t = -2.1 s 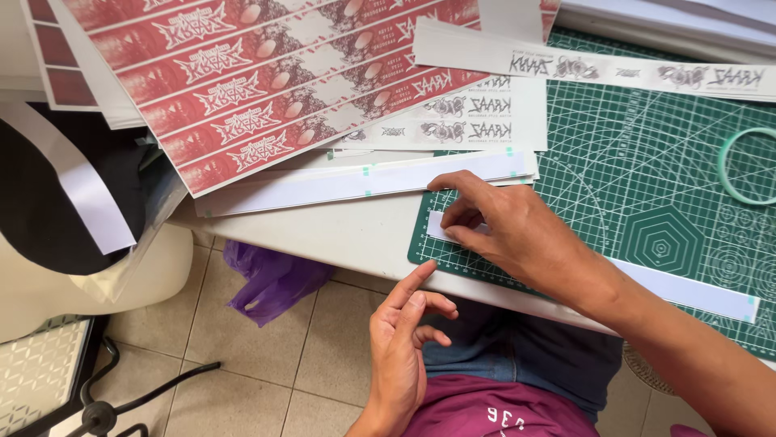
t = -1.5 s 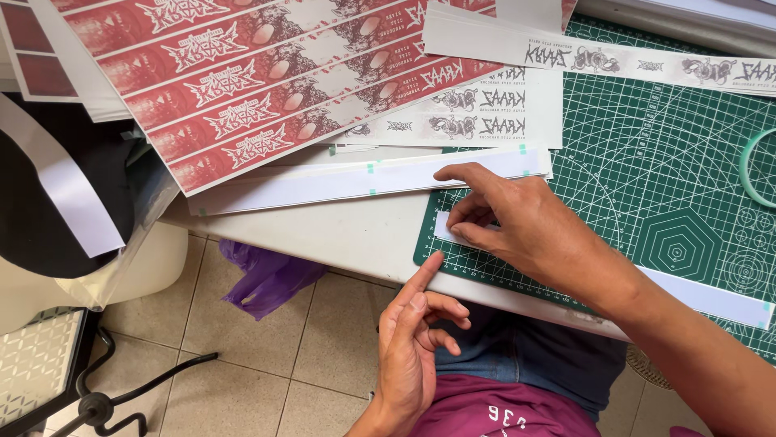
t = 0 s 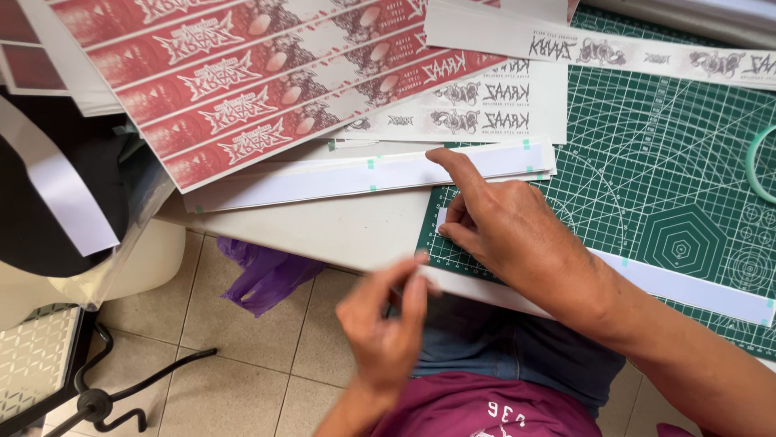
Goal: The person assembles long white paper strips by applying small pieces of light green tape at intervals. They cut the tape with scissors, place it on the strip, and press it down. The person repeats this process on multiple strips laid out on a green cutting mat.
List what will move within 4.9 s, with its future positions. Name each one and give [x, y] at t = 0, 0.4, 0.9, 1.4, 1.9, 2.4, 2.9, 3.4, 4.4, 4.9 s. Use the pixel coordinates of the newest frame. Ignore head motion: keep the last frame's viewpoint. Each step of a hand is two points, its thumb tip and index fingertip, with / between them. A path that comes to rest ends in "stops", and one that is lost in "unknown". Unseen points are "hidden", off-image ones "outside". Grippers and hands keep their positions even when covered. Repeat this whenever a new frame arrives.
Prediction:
long white paper strip: [609, 265] [614, 275] [611, 281] [613, 279] [616, 277] [624, 278] [681, 321] [755, 374] stops
light green tape roll: [766, 164] [766, 164] [766, 164] [766, 164] [766, 164] [766, 164] [766, 164] [766, 164] [766, 180] [692, 275]
left hand: [419, 273]/[421, 251] [438, 231]/[437, 222] [435, 235]/[433, 228] [434, 236]/[431, 227] [439, 234]/[437, 227] [444, 237]/[442, 228] [492, 278]/[487, 267] [539, 331]/[525, 311] [561, 351]/[558, 329] outside
right hand: [445, 227]/[434, 155] [449, 241]/[440, 148] [447, 243]/[434, 158] [444, 246]/[429, 171] [450, 245]/[435, 170] [454, 246]/[440, 170] [496, 282]/[491, 218] outside outside outside

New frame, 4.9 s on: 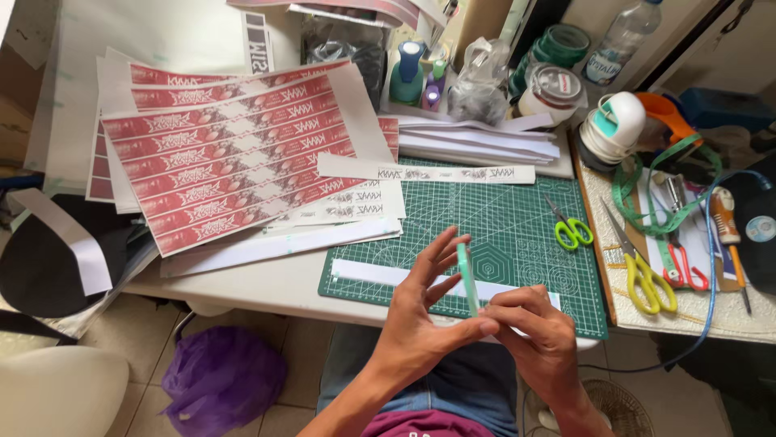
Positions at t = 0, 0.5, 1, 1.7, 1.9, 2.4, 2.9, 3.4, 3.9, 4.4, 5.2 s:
light green tape roll: [468, 279] [448, 287] [444, 298] [421, 339] [422, 343] [417, 363] [438, 387] [416, 362] [418, 366] [424, 369] [425, 366]
small green-handled scissors: [567, 226] [567, 226] [567, 226] [567, 226] [567, 226] [567, 226] [567, 226] [524, 246] [505, 356] [497, 359] [494, 351]
left hand: [494, 330]/[449, 226] [478, 315]/[448, 239] [470, 324]/[445, 248] [461, 359]/[445, 283] [462, 359]/[449, 283] [456, 374]/[451, 296] [465, 390]/[472, 317] [432, 364]/[438, 291] [436, 371]/[443, 295] [445, 380]/[450, 302] [446, 378]/[450, 302]
right hand: [484, 324]/[485, 310] [476, 290]/[475, 258] [467, 292]/[470, 279] [452, 293]/[459, 286] [453, 294]/[459, 287] [458, 301]/[463, 294] [545, 242]/[546, 235] [531, 252]/[523, 234] [518, 381]/[478, 336] [505, 377]/[468, 331] [493, 365]/[463, 329]

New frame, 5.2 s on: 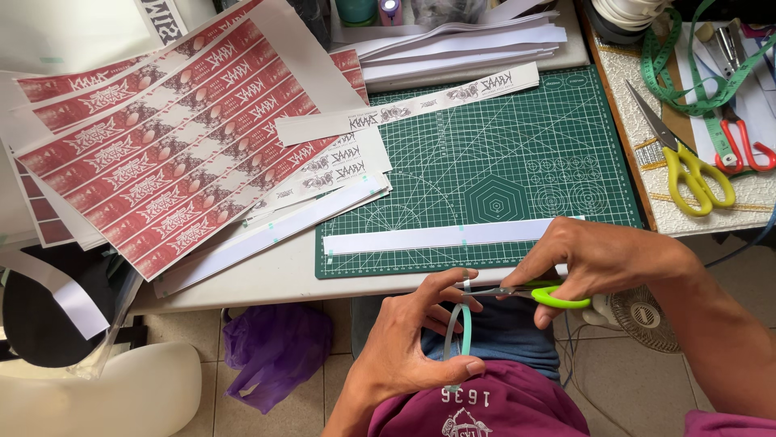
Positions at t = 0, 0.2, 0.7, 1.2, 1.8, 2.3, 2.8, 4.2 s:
light green tape roll: [458, 334] [457, 327] [453, 304] [449, 267] [498, 137] stops
small green-handled scissors: [536, 293] [546, 285] [566, 156] [578, 146] stops
left hand: [480, 368]/[470, 267] [479, 363]/[461, 258] [476, 336]/[434, 235] [473, 292]/[396, 217] [399, 300]/[330, 222] [415, 306]/[334, 230] [367, 298]/[323, 234] [306, 248]/[289, 208]
right hand: [537, 332]/[493, 291] [549, 322]/[508, 287] [563, 165]/[572, 147] [475, 319]/[459, 303] [469, 163]/[469, 147] [360, 230]/[367, 210] [339, 210]/[339, 188] [280, 188]/[283, 173]

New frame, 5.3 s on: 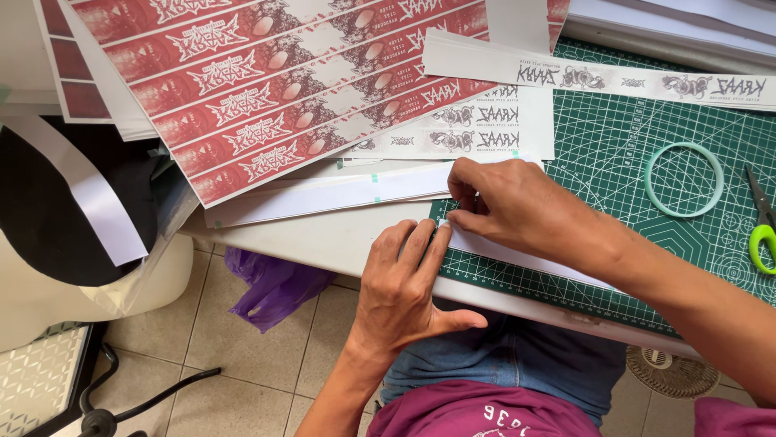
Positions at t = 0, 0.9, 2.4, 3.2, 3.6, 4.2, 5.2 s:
left hand: [493, 321]/[440, 227] [493, 320]/[439, 229] [496, 341]/[442, 247] [574, 436]/[522, 307] [679, 424]/[685, 356] outside/[764, 363] outside/[749, 353]
right hand: [452, 215]/[463, 193] [450, 220]/[454, 180] [539, 240]/[565, 210] outside outside outside outside

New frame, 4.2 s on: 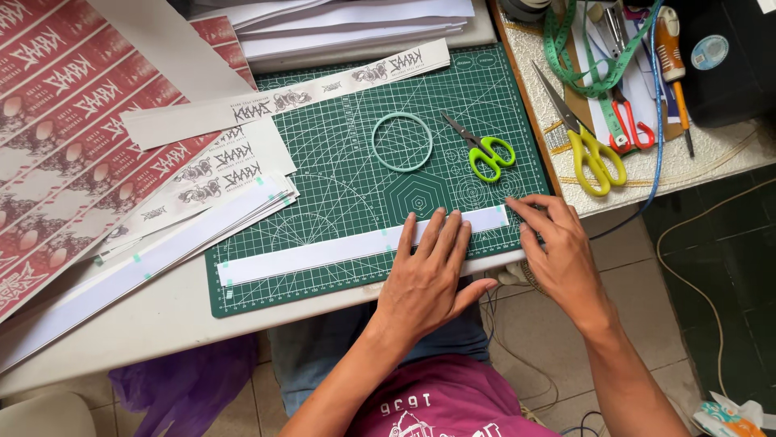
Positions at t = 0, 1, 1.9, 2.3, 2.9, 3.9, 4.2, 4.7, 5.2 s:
long white paper strip: [366, 245] [366, 245] [366, 245] [366, 245] [366, 245] [369, 242] [369, 240] [378, 237] [396, 225]
left hand: [494, 282]/[462, 222] [494, 291]/[457, 220] [495, 285]/[453, 219] [505, 279]/[470, 216] [505, 278]/[472, 215] [511, 291]/[477, 218] [513, 297]/[480, 225] [513, 287]/[472, 219] [510, 260]/[477, 197]
right hand: [522, 227]/[512, 199] [512, 214]/[503, 196] [510, 206]/[511, 189] [511, 199]/[522, 191] [507, 203]/[525, 191] [506, 205]/[526, 191] [507, 204]/[526, 190] [544, 171]/[540, 166] [534, 194]/[522, 186]

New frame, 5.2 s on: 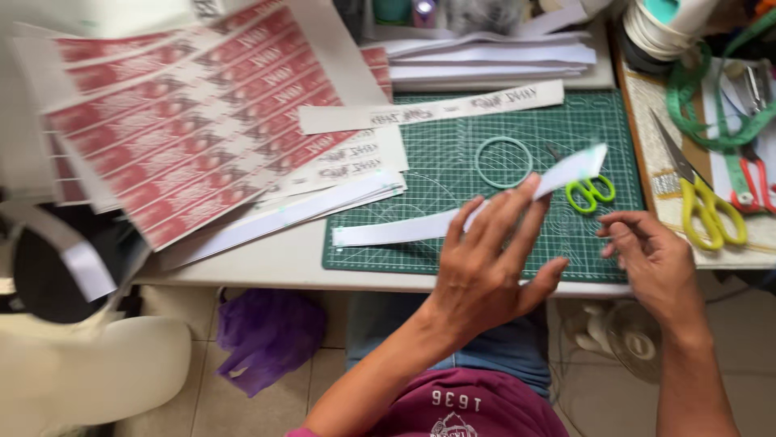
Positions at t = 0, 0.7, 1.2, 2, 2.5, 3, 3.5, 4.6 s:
long white paper strip: [467, 220] [417, 165] [470, 241] [481, 232] [446, 220] [414, 215] [390, 214] [390, 214]
left hand: [562, 258]/[540, 194] [359, 231]/[395, 134] [358, 269]/[379, 236] [343, 270]/[332, 235] [344, 285]/[323, 224] [339, 280]/[314, 222] [336, 279]/[312, 223] [325, 292]/[306, 228]
right hand: [612, 225]/[602, 217] [504, 278]/[480, 262] [537, 245]/[533, 233] [543, 224]/[543, 199] [349, 220]/[336, 204] [343, 221]/[325, 209] [337, 220]/[315, 200] [337, 235]/[302, 213]

